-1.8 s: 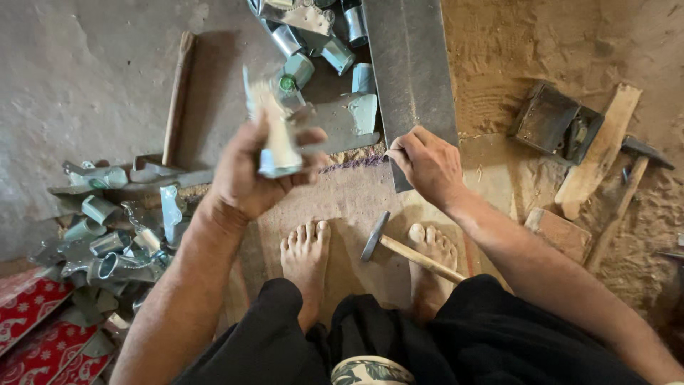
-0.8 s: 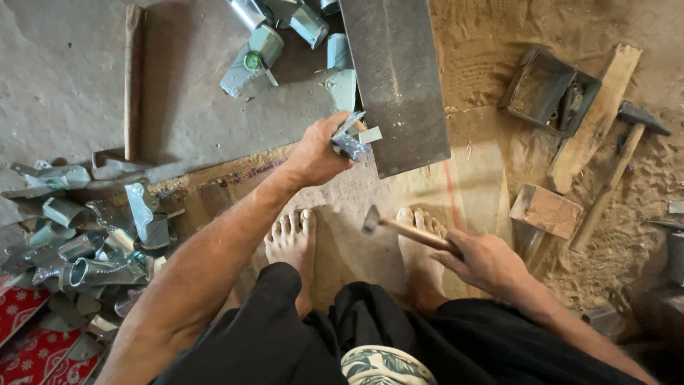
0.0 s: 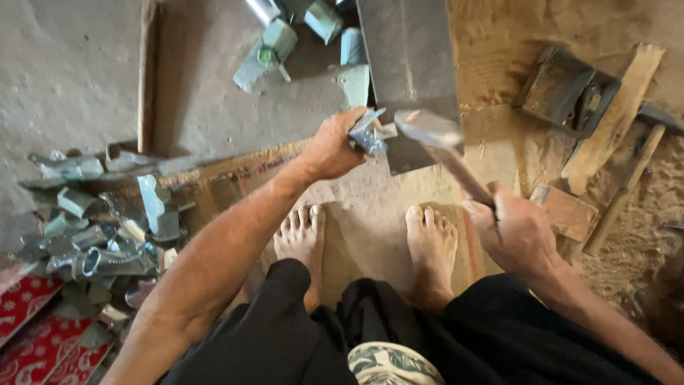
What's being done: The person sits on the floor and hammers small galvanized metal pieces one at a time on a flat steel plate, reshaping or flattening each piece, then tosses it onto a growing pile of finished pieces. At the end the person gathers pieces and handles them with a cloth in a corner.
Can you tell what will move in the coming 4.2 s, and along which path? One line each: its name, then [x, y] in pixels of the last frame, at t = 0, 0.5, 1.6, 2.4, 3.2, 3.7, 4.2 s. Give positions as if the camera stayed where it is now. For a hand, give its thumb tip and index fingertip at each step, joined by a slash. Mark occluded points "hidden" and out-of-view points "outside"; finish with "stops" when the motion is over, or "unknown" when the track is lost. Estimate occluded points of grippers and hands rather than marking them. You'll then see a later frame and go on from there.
wooden-handled cross-peen hammer: [451, 158] [465, 172] [440, 160] [478, 139] [486, 179] [476, 200] [476, 200]
shiny galvanized spout piece with tab: [368, 133] [367, 133] [369, 132] [346, 106] [295, 102] hidden hidden
left hand: [367, 151]/[373, 128] [364, 151]/[371, 129] [366, 149]/[372, 127] [359, 130]/[347, 95] [297, 126]/[288, 95] [302, 221]/[299, 217] [234, 172]/[204, 155]
right hand: [470, 202]/[478, 202] [471, 203]/[481, 193] [471, 205]/[482, 206] [485, 176]/[492, 175] [481, 205]/[477, 219] [543, 91]/[547, 82] [535, 85]/[534, 78]

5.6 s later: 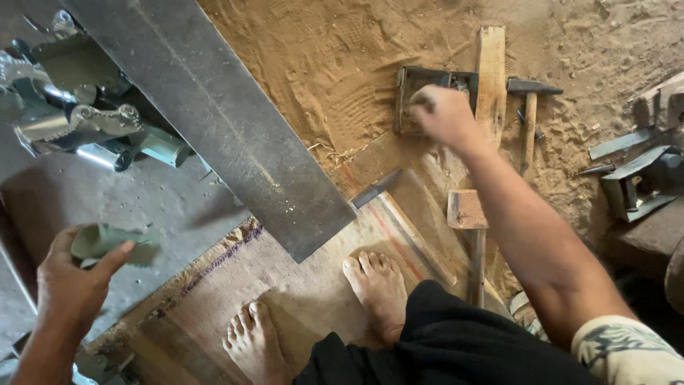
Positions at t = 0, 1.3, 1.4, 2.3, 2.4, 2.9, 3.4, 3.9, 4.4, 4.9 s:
wooden-handled cross-peen hammer: [404, 222] [404, 222] [404, 222] [406, 198] [406, 195] [355, 205] [329, 220] [300, 226] [345, 251] [326, 201]
pale blue-green metal spout piece: [112, 245] [160, 284] [166, 279] [237, 219] [241, 219] [247, 217] [248, 217] [248, 217] [246, 216] [208, 206]
left hand: [127, 246]/[97, 236] [210, 287]/[205, 248] [223, 279]/[212, 247] [266, 218]/[245, 198] [267, 218]/[245, 197] [267, 216]/[243, 198] [270, 209]/[245, 194] [270, 210]/[245, 194] [267, 210]/[243, 194] [248, 204]/[217, 174]
right hand: [414, 104]/[412, 102] [270, 206]/[289, 192] [263, 206]/[284, 191] [420, 224]/[435, 219] [425, 214]/[439, 216] [400, 224]/[409, 218] [370, 225]/[381, 213] [366, 229]/[381, 216] [379, 218]/[378, 207] [387, 196]/[393, 185]

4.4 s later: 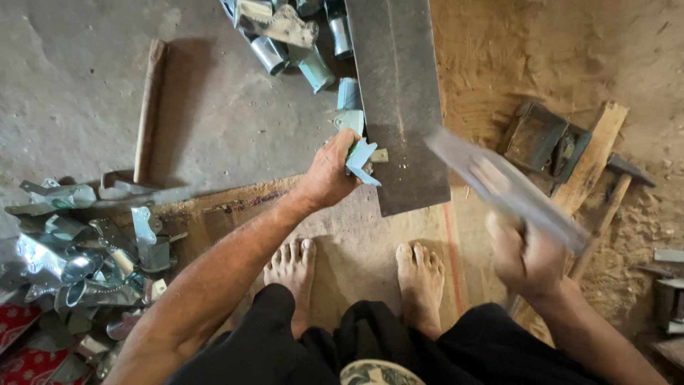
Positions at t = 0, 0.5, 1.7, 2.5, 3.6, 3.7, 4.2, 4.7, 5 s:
wooden-handled cross-peen hammer: [508, 203] [505, 159] [446, 202] [446, 202] [446, 202] [446, 202] [446, 202] [485, 202] [496, 185]
pale blue-green metal spout piece: [363, 160] [366, 129] [178, 249] stops
silver embossed metal spout piece: [276, 22] [276, 22] [276, 22] [240, 27] [217, 160] [230, 160] [292, 125] [351, 157] [351, 159]
left hand: [365, 169]/[360, 144] [371, 151]/[369, 112] [143, 183]/[134, 166] [220, 34]/[212, 32] [208, 160]/[234, 131] [211, 152]/[234, 121] [326, 169]/[327, 139] [357, 173]/[363, 153] [358, 175]/[363, 157]
right hand: [489, 210]/[485, 203] [495, 198]/[500, 192] [500, 207]/[495, 201] [464, 185]/[462, 177] [379, 156]/[383, 152] [379, 156]/[384, 152] [459, 175]/[465, 166] [486, 223]/[500, 228] [489, 223]/[499, 228]

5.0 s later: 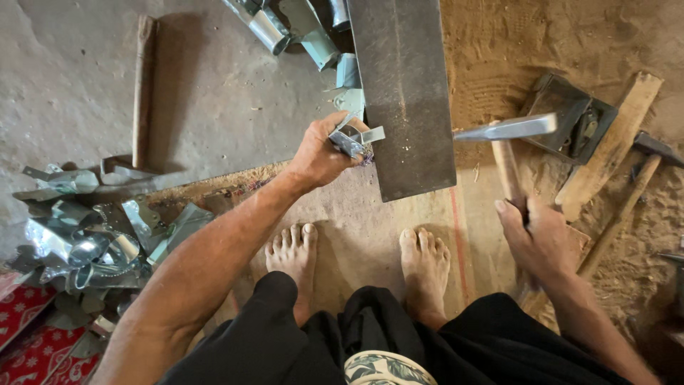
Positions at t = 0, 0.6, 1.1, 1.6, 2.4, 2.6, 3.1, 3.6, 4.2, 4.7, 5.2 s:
wooden-handled cross-peen hammer: [507, 166] [418, 160] [416, 172] [398, 170] [443, 160] [528, 199] [458, 176] [492, 201] stops
silver embossed metal spout piece: [353, 139] [356, 138] [358, 136] [359, 138] [353, 131] [359, 105] [383, 119] [176, 236] hidden hidden hidden
silver embossed metal spout piece: hidden hidden hidden hidden hidden hidden hidden outside outside [241, 123] [345, 144]
left hand: [360, 156]/[365, 137] [362, 155]/[366, 135] [364, 153]/[367, 135] [363, 151]/[364, 131] [356, 148]/[343, 111] [374, 135]/[357, 92] [389, 148]/[382, 111] [158, 230]/[130, 190] [284, 27]/[266, 28] [281, 148]/[274, 118] [356, 161]/[354, 140]
right hand: [500, 207]/[512, 212] [455, 189]/[464, 192] [455, 194]/[465, 189] [447, 190]/[461, 189] [458, 175]/[474, 180] [521, 195]/[519, 196] [466, 186]/[474, 186] [509, 202]/[516, 201] [466, 251]/[457, 247] [391, 151]/[393, 148] [458, 146]/[459, 141]

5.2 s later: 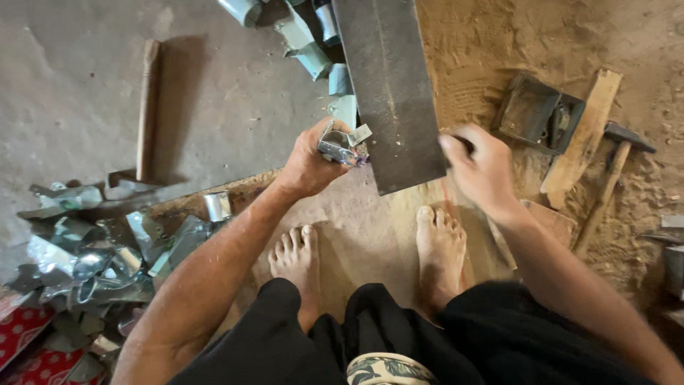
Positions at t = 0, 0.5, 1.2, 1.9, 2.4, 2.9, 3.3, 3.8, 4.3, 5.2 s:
wooden-handled cross-peen hammer: [498, 237] [479, 186] [441, 169] [453, 168] [419, 165] [418, 158] [423, 156] [435, 163] [480, 207] [454, 153]
silver embossed metal spout piece: [341, 144] [354, 151] [355, 148] [354, 148] [354, 148] [353, 147] [354, 149] [353, 147] [353, 147] [372, 119]
left hand: [352, 162]/[349, 141] [356, 166]/[355, 142] [355, 165]/[357, 140] [359, 162]/[358, 140] [358, 161]/[357, 141] [359, 162]/[357, 140] [357, 162]/[357, 140] [357, 159]/[355, 138] [356, 156]/[354, 137] [376, 143]/[379, 106]
right hand: [445, 143]/[445, 139] [485, 220]/[502, 213] [458, 196]/[469, 193] [452, 191]/[464, 188] [446, 194]/[464, 192] [448, 193]/[466, 190] [450, 190]/[468, 185] [459, 191]/[468, 191] [449, 189]/[461, 186] [459, 180]/[468, 177]

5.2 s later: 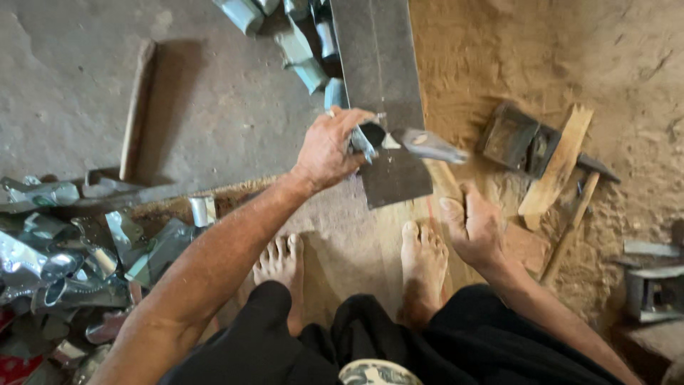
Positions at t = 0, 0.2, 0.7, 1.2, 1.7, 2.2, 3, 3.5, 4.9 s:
wooden-handled cross-peen hammer: [440, 173] [439, 171] [465, 231] [465, 231] [465, 231] [465, 231] [465, 231] [463, 211] [415, 175]
silver embossed metal spout piece: [368, 139] [356, 145] [230, 226] [149, 212] stops
light blue metal spout piece: [239, 13] [239, 13] [239, 13] [239, 13] [239, 13] outside [320, 139] [344, 157] [349, 157]
left hand: [367, 159]/[372, 124] [351, 167]/[341, 141] [284, 246]/[279, 236] [234, 231]/[224, 221] [235, 11]/[175, 1] [256, 30]/[239, 20] [334, 162]/[329, 139] [351, 171]/[350, 152] [358, 167]/[348, 149]
right hand: [444, 200]/[453, 197] [445, 197]/[447, 203] [482, 192]/[490, 202] [504, 157]/[504, 160] [519, 164]/[526, 170] [463, 158]/[469, 157] [411, 162]/[416, 155] [465, 243]/[477, 239] [436, 211]/[452, 211]

